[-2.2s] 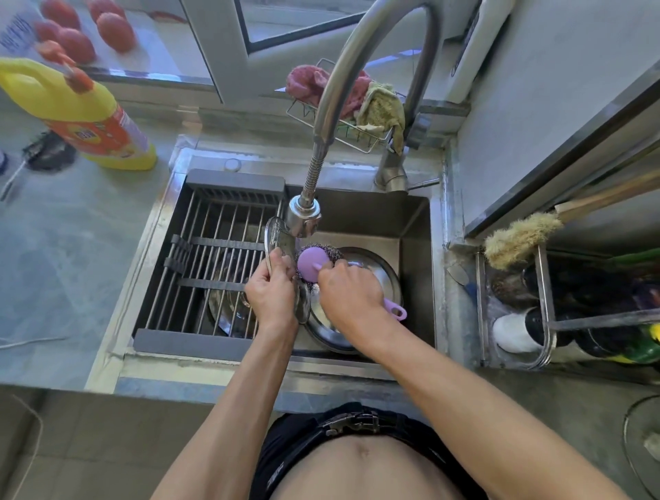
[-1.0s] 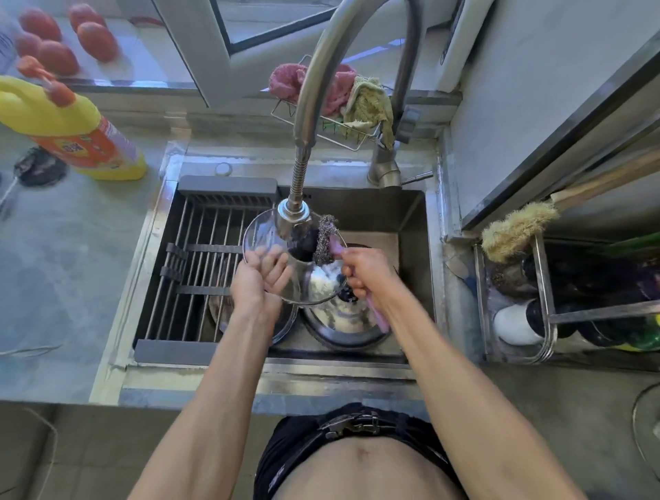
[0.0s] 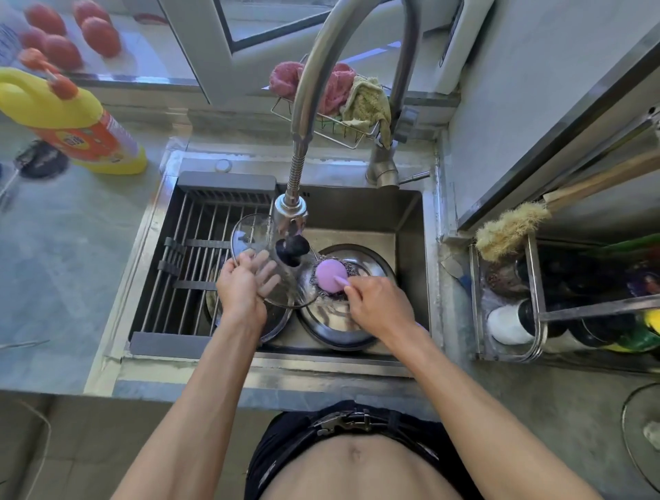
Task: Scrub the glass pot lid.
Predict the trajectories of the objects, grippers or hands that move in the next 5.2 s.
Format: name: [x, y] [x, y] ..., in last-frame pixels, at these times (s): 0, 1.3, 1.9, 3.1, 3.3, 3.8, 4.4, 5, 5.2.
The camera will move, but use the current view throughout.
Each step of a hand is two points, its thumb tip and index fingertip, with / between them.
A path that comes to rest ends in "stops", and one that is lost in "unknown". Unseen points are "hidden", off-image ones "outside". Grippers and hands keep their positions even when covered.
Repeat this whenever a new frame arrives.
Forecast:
glass pot lid with black knob: [276, 260] [319, 265] [317, 269] [305, 256] [314, 267] [300, 268] [316, 268] [304, 278] [293, 280]
purple-handled steel wool brush: [338, 279] [380, 252] [360, 238] [359, 232] [328, 236] [344, 275] [378, 202] [384, 224] [381, 279]
left hand: [246, 257]/[253, 254] [279, 269]/[271, 266] [304, 273]/[315, 269] [268, 266]/[279, 253] [276, 266]/[288, 257] [259, 265]/[273, 257] [293, 265]/[293, 252] [284, 276]/[301, 264] [273, 279]/[286, 269]
right hand: [347, 281]/[352, 294] [358, 266]/[363, 262] [347, 243]/[354, 247] [366, 245]/[360, 254] [337, 243]/[330, 244] [353, 276]/[359, 292] [390, 198]/[403, 201] [397, 241]/[384, 232] [397, 296]/[391, 287]

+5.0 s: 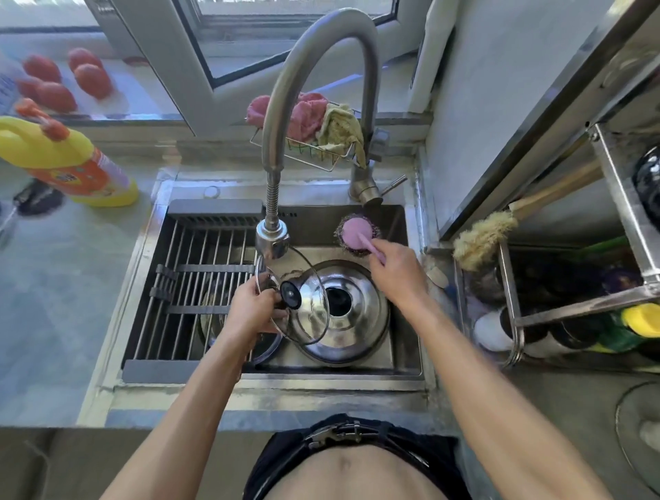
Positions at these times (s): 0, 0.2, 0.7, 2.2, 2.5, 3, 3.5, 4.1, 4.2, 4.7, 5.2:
glass pot lid with black knob: [292, 296] [281, 299] [302, 291] [345, 273] [350, 275] stops
purple-handled steel wool brush: [364, 239] [368, 293] [383, 302] [402, 287] [390, 284] [296, 311] [130, 199] [89, 143] [91, 143] [89, 136] [88, 142]
left hand: [270, 296]/[285, 283] [259, 299]/[271, 289] [288, 319]/[309, 281] [347, 287]/[355, 271] [331, 286]/[340, 278] [204, 316]/[211, 306] [35, 191]/[53, 184] [37, 157]/[17, 95] [39, 159]/[20, 97] [36, 158]/[24, 104] [33, 167]/[20, 102]
right hand: [378, 255]/[365, 247] [384, 309]/[378, 300] [394, 318]/[388, 317] [408, 302]/[398, 303] [401, 304]/[393, 296] [307, 331]/[302, 325] [138, 215]/[140, 214] [90, 155]/[94, 160] [98, 158]/[89, 160] [96, 152]/[91, 155] [96, 160]/[89, 159]

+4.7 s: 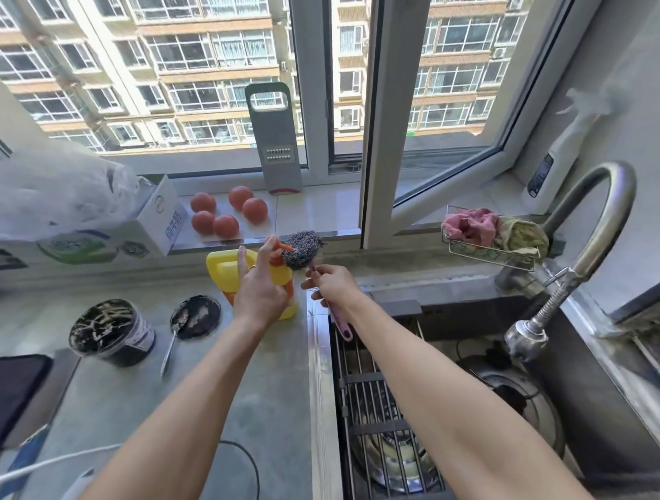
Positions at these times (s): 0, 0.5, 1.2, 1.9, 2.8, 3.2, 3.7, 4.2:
glass pot lid with black knob: [495, 365] [495, 365] [495, 365] [494, 365] [514, 347] [571, 406] [553, 424] [533, 416]
purple-handled steel wool brush: [307, 259] [313, 264] [453, 371] [627, 398] outside outside outside outside
left hand: [276, 284]/[273, 238] [274, 292]/[271, 237] [397, 370]/[403, 360] [522, 385]/[523, 382] [554, 344]/[537, 329] outside [647, 432]/outside [602, 424]/[638, 419]
right hand: [314, 272]/[306, 275] [319, 279]/[311, 279] [460, 388]/[452, 389] [636, 413]/[630, 413] outside outside outside outside

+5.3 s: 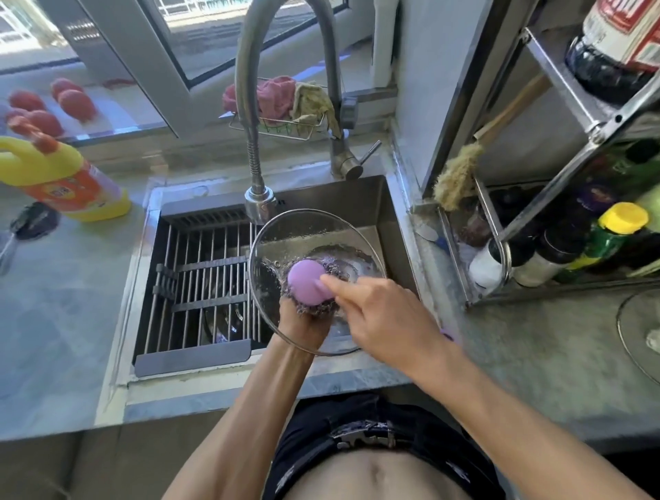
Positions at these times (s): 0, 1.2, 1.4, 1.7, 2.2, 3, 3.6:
glass pot lid with black knob: [318, 281] [321, 301] [313, 296] [296, 296] [296, 278] [335, 276] [331, 272]
purple-handled steel wool brush: [316, 285] [310, 248] [306, 246] [278, 285] [333, 246] [303, 241] [295, 259]
left hand: [303, 275]/[324, 270] [330, 287]/[343, 272] [314, 282]/[336, 273] [295, 269]/[312, 278] [289, 264]/[296, 263] [332, 264]/[341, 248] [322, 269]/[332, 264]
right hand: [343, 287]/[322, 266] [323, 271]/[296, 245] [317, 272]/[293, 244] [302, 294]/[277, 269] [353, 259]/[330, 236] [319, 256]/[303, 226] [314, 274]/[292, 244]

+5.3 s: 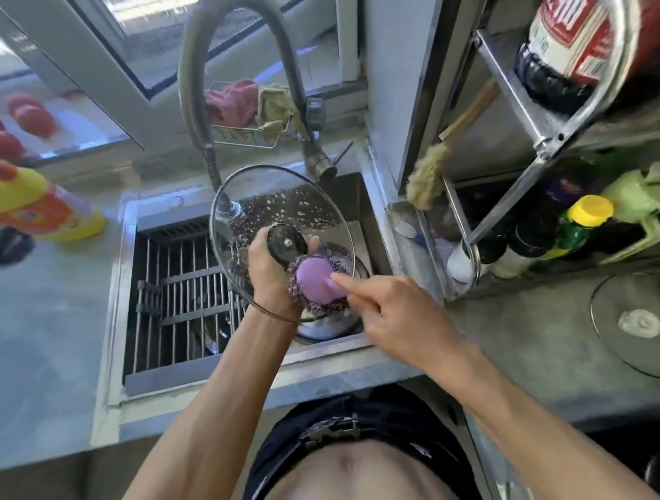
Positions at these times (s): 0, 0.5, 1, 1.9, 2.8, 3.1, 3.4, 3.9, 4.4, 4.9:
glass pot lid with black knob: [283, 243] [289, 242] [320, 264] [303, 256] [310, 267] [312, 271] [282, 297] [215, 315] [212, 323] [206, 317]
purple-handled steel wool brush: [327, 282] [319, 274] [279, 218] [307, 263] [369, 218] [383, 236] [349, 257] [250, 289] [185, 293] [189, 288]
left hand: [287, 226]/[293, 234] [282, 249]/[295, 256] [314, 252]/[323, 242] [294, 241]/[310, 253] [314, 252]/[294, 252] [255, 269]/[261, 274] [235, 309]/[236, 302] [172, 317]/[174, 317] [174, 330]/[169, 328] [173, 314]/[175, 310]
right hand: [354, 290]/[333, 254] [338, 287]/[315, 249] [300, 233]/[278, 211] [328, 277]/[305, 252] [343, 243]/[352, 223] [361, 260]/[367, 249] [332, 281]/[337, 263] [257, 293]/[253, 292] [193, 289]/[199, 290] [203, 288]/[203, 282]

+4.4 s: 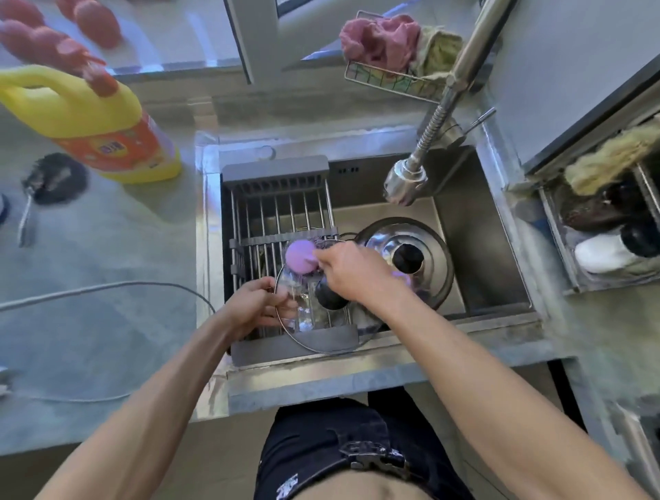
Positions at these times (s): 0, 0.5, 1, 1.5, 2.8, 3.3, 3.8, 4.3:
glass pot lid with black knob: [330, 294] [330, 287] [358, 283] [432, 274] [485, 244] [470, 215] [485, 216] [490, 221]
purple-handled steel wool brush: [308, 259] [318, 254] [366, 251] [453, 218] [534, 213] [510, 242] [527, 241] [547, 224]
left hand: [285, 299]/[284, 296] [289, 280]/[295, 277] [323, 274]/[330, 264] [395, 261]/[403, 254] [441, 229]/[458, 223] [432, 210]/[442, 202] [441, 213]/[459, 203] [444, 213]/[464, 205]
right hand: [323, 256]/[320, 257] [341, 256]/[330, 249] [382, 261]/[367, 249] [471, 226]/[452, 217] [543, 229]/[531, 206] [522, 261]/[509, 237] [539, 258]/[526, 235] [560, 241]/[550, 216]

